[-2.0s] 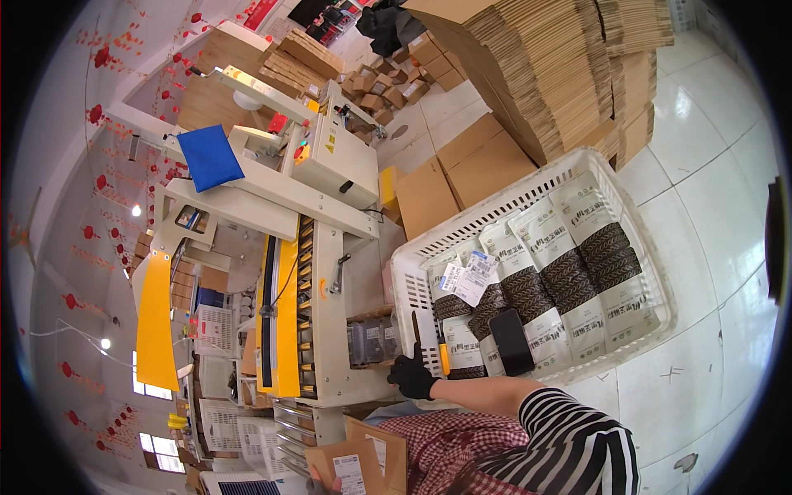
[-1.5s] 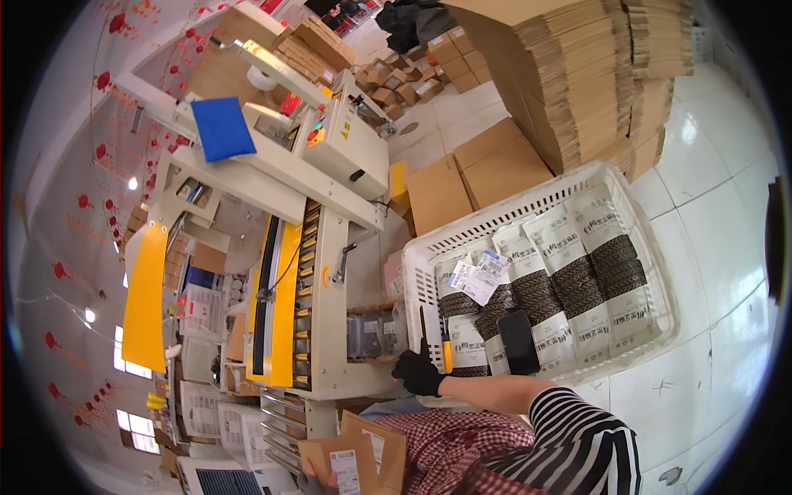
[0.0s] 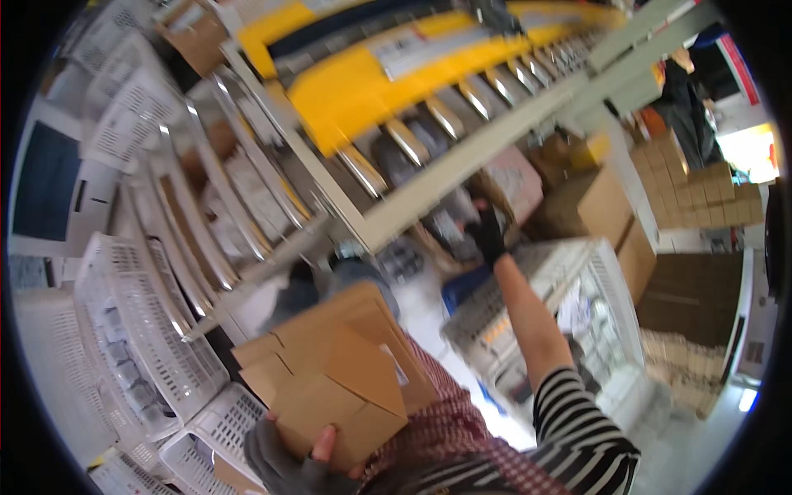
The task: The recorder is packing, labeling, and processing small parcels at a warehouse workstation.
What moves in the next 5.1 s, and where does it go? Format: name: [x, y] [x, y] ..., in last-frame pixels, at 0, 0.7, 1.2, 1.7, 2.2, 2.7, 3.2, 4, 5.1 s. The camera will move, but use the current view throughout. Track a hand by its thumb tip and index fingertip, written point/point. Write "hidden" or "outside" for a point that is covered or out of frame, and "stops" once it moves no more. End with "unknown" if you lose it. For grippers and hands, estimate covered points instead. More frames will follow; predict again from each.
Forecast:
brown cardboard box with shipping label: [337, 401] [263, 393] [318, 353] [264, 308] [232, 230] [230, 223] [202, 221] [255, 92] hidden
brown cardboard box with shipping label: [365, 332] [365, 332] [365, 332] [365, 332] [365, 332] [365, 332] [365, 332] [365, 332] [338, 358]
bubble-wrapped dark packet with label: [453, 223] [492, 243] [421, 335] [313, 298] [219, 255] [239, 230] hidden hidden hidden
left hand: [359, 456]/[315, 427] [233, 445]/[206, 403] [255, 379]/[279, 349] [225, 353]/[241, 310] [236, 303]/[195, 274] [253, 304]/[187, 255] [250, 277]/[189, 232] [257, 171]/[217, 123] [259, 404]/[245, 386]
right hand: [451, 225]/[467, 203] [499, 255]/[514, 233] [439, 324]/[426, 277] [257, 296]/[245, 234] [229, 258]/[201, 231] [237, 241]/[217, 220] [186, 297]/[186, 259] [210, 133]/[227, 108] [402, 362]/[403, 326]

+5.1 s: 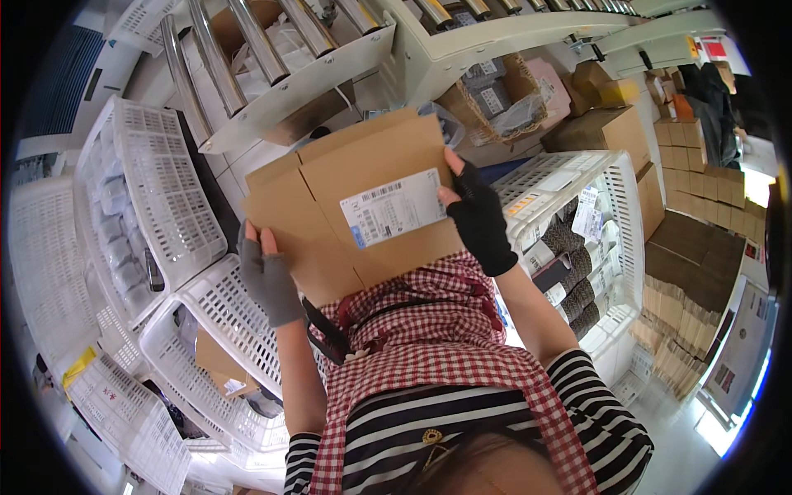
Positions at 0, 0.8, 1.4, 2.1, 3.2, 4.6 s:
brown cardboard box with shipping label: [355, 210] [339, 193] [326, 218] [395, 225] [306, 180] outside
bubble-wrapped pale packet: [515, 115] [515, 115] [515, 115] [515, 115] [541, 117] outside
left hand: [265, 232]/[252, 213] [193, 222]/[173, 187] [280, 244]/[226, 202] [416, 312]/[344, 226] [272, 235]/[238, 181] [292, 48]/outside
right hand: [440, 191]/[448, 149] [438, 202]/[445, 130] [414, 270]/[395, 170] [468, 105]/[468, 98] [544, 133]/[534, 125] outside

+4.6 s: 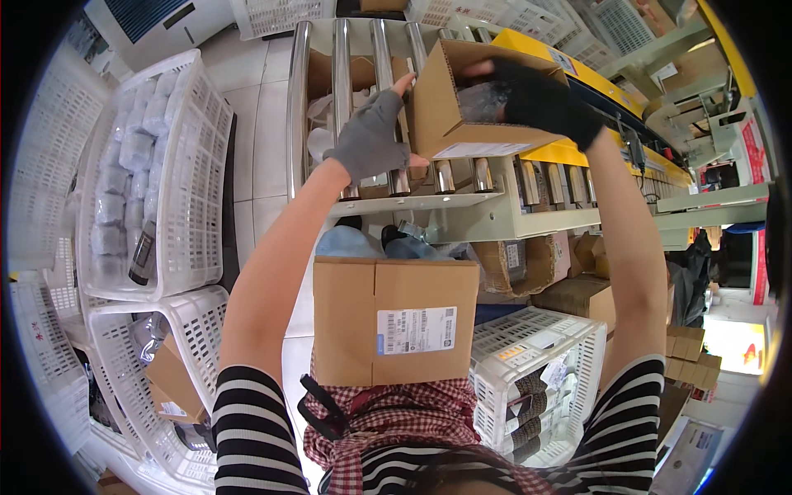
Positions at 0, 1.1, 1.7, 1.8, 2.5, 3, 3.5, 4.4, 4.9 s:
brown cardboard box with shipping label: [485, 99] [483, 89] [532, 76] [538, 80] hidden hidden hidden hidden hidden
brown cardboard box with shipping label: [394, 322] [394, 322] [394, 322] [394, 322] [371, 309] [374, 303] [366, 307] [378, 319] [379, 315]
left hand: [419, 160]/[405, 75] [431, 150]/[409, 80] [477, 123]/[463, 62] [483, 123]/[470, 62] [309, 318]/[302, 301] [310, 333]/[287, 296] [339, 391]/[284, 286] [398, 373]/[378, 298] [437, 399]/[454, 350]
right hand: [487, 106]/[462, 74] [466, 124]/[474, 90] [514, 89]/[525, 69] [524, 91]/[533, 68] [458, 332]/[470, 303] [477, 333]/[497, 300] [473, 382]/[512, 308] [463, 358]/[490, 313] [456, 355]/[501, 303]

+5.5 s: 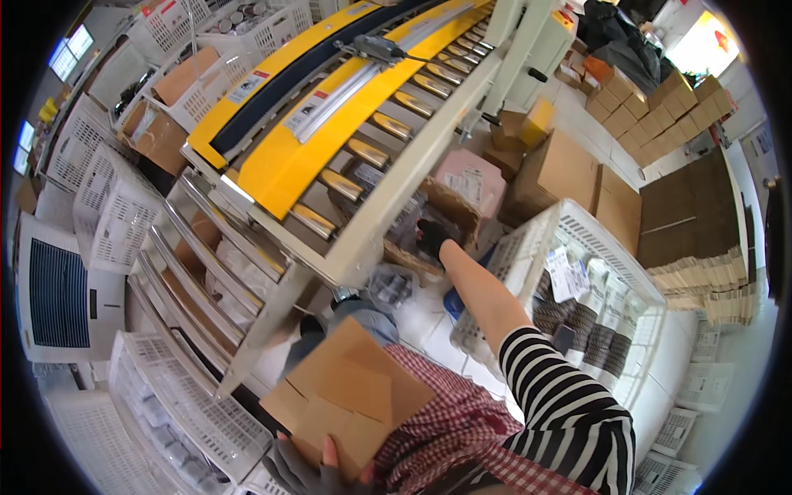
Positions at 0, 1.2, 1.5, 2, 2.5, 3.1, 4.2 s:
brown cardboard box with shipping label: [344, 415] [343, 405] [355, 408] [357, 404] [354, 407] [349, 404] [230, 323]
left hand: [370, 458]/[326, 434] [333, 440]/[307, 411] [332, 435]/[311, 412] [364, 446]/[327, 418] [369, 465]/[325, 434] [366, 460]/[325, 429] [250, 368]/[255, 328]
right hand: [418, 221]/[420, 225] [438, 269]/[443, 251] [426, 288]/[430, 266] [446, 203]/[445, 202] [435, 184]/[437, 180] [415, 204]/[417, 201] [261, 302]/[230, 269]

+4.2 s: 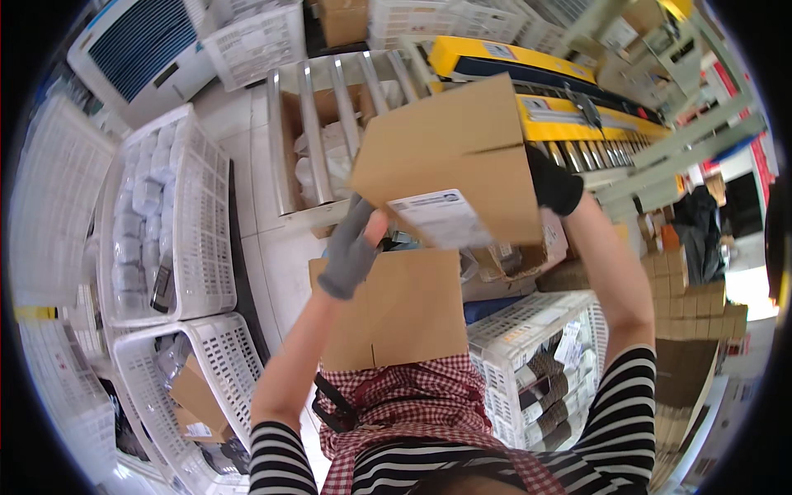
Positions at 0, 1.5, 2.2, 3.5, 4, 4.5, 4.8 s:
brown cardboard box with shipping label: [448, 163] [424, 115] [434, 109] [444, 68] [512, 66] stops
left hand: [381, 215]/[388, 193] [396, 182]/[376, 115] [403, 178]/[377, 110] [400, 123]/[383, 77] [406, 142]/[398, 103] [317, 322]/[303, 304] [313, 320]/[306, 302]
right hand: [477, 173]/[455, 135] [430, 144]/[412, 120] [429, 147]/[433, 117] [424, 81]/[419, 68] [526, 192]/[523, 166] [449, 298]/[456, 274] [457, 306]/[465, 277]

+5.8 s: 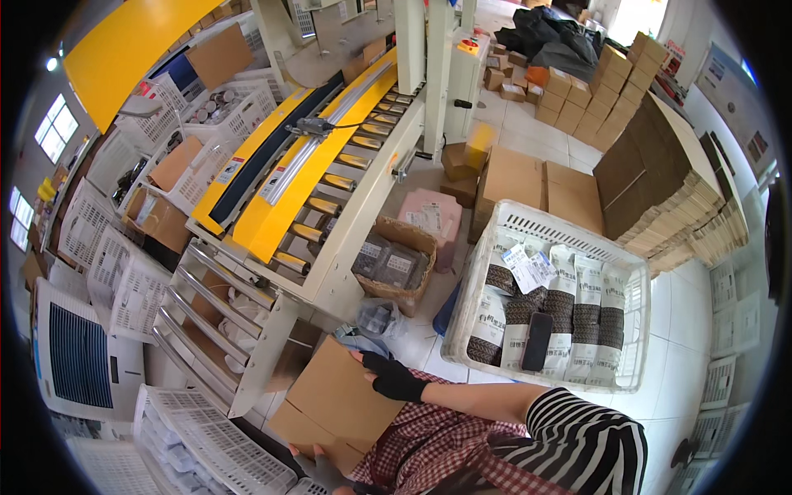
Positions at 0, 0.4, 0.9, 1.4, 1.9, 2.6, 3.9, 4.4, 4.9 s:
flat plain brown cardboard box: [337, 406] [338, 404] [336, 403] [336, 405] [330, 402] [316, 393] [309, 407] [332, 408] [345, 407]
left hand: [315, 446]/[289, 440] [316, 447]/[293, 444] [320, 446]/[297, 448] [322, 448]/[299, 450] [314, 447]/[295, 448] [273, 410]/[254, 401] [260, 395]/[266, 385] [296, 451]/[289, 447] [274, 422]/[276, 420]
right hand: [367, 377]/[355, 350] [370, 373]/[358, 351] [374, 372]/[367, 354] [378, 373]/[368, 352] [369, 372]/[358, 349] [349, 380]/[337, 365] [380, 403]/[369, 383] [392, 391]/[382, 363] [395, 388]/[383, 358]

